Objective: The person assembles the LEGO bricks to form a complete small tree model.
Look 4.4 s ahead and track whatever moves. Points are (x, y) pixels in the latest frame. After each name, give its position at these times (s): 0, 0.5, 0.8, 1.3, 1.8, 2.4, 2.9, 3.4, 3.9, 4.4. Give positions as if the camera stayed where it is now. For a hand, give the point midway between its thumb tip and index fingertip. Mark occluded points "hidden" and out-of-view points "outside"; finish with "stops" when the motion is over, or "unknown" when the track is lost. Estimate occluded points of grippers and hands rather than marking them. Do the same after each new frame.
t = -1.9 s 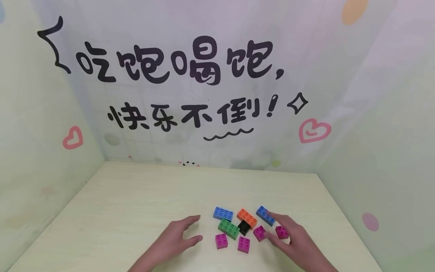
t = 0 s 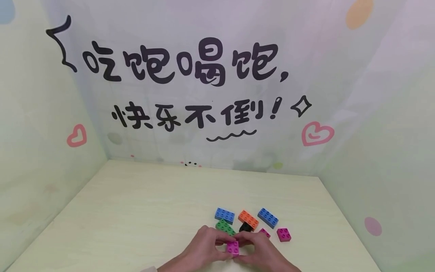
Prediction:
magenta square brick: (264, 233) (264, 233) (264, 233) (264, 233) (263, 237) (265, 238) (265, 238) (259, 232) (234, 242) (232, 244)
right hand: (231, 251) (233, 250) (237, 248) (237, 250) (259, 241) (263, 237) (263, 241) (259, 233) (236, 241) (232, 245)

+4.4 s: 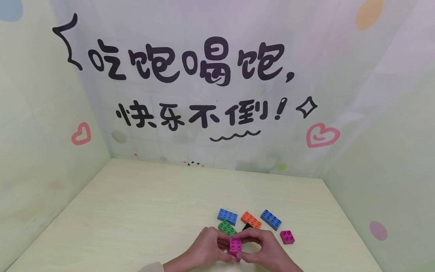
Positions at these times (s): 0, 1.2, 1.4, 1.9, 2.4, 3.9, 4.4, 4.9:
green rectangular brick: (228, 228) (228, 228) (228, 228) (228, 228) (229, 227) (225, 230) (224, 228) (227, 241)
left hand: (240, 255) (239, 248) (239, 249) (238, 249) (230, 228) (227, 236) (227, 233) (230, 246)

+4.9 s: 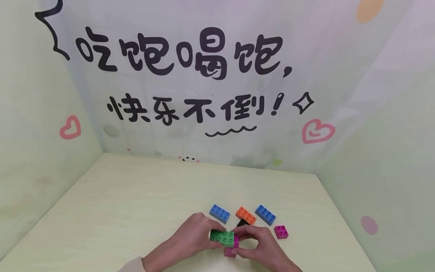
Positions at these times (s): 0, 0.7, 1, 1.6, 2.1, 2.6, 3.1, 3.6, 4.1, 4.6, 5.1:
blue rectangular brick: (220, 213) (220, 213) (220, 213) (220, 213) (220, 213) (219, 212) (219, 212) (231, 216) (240, 233) (241, 234) (244, 230)
right hand: (232, 241) (231, 242) (231, 242) (231, 243) (229, 211) (216, 214) (217, 213) (232, 219) (240, 234) stops

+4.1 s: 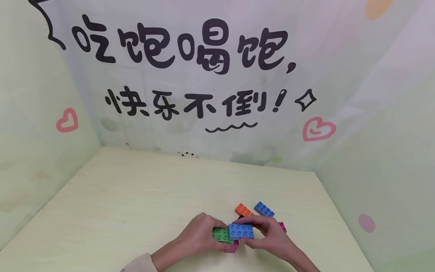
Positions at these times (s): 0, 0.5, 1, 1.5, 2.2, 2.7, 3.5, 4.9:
blue rectangular brick: (241, 231) (242, 232) (244, 229) (246, 229) (246, 233) (247, 234) (247, 236) (248, 238)
right hand: (240, 232) (240, 232) (243, 230) (245, 231) (242, 235) (235, 235) (233, 237) (248, 214)

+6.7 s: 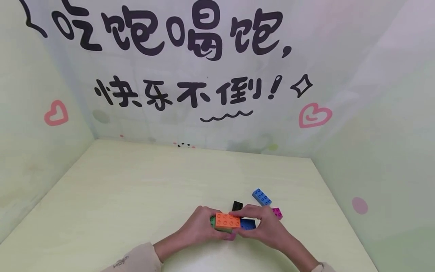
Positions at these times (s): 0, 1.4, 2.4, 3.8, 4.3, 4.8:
left hand: (232, 233) (230, 224) (228, 223) (230, 224) stops
right hand: (234, 226) (233, 225) (233, 220) (259, 204) (279, 212) (277, 213)

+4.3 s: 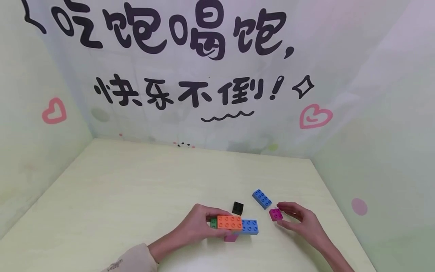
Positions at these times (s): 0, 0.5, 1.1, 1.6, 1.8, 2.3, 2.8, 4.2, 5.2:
magenta square brick: (276, 215) (275, 215) (254, 216) (249, 223) stops
right hand: (280, 213) (278, 214) (258, 218) (251, 225) (251, 226) (248, 226) (247, 226) (262, 200) (266, 202)

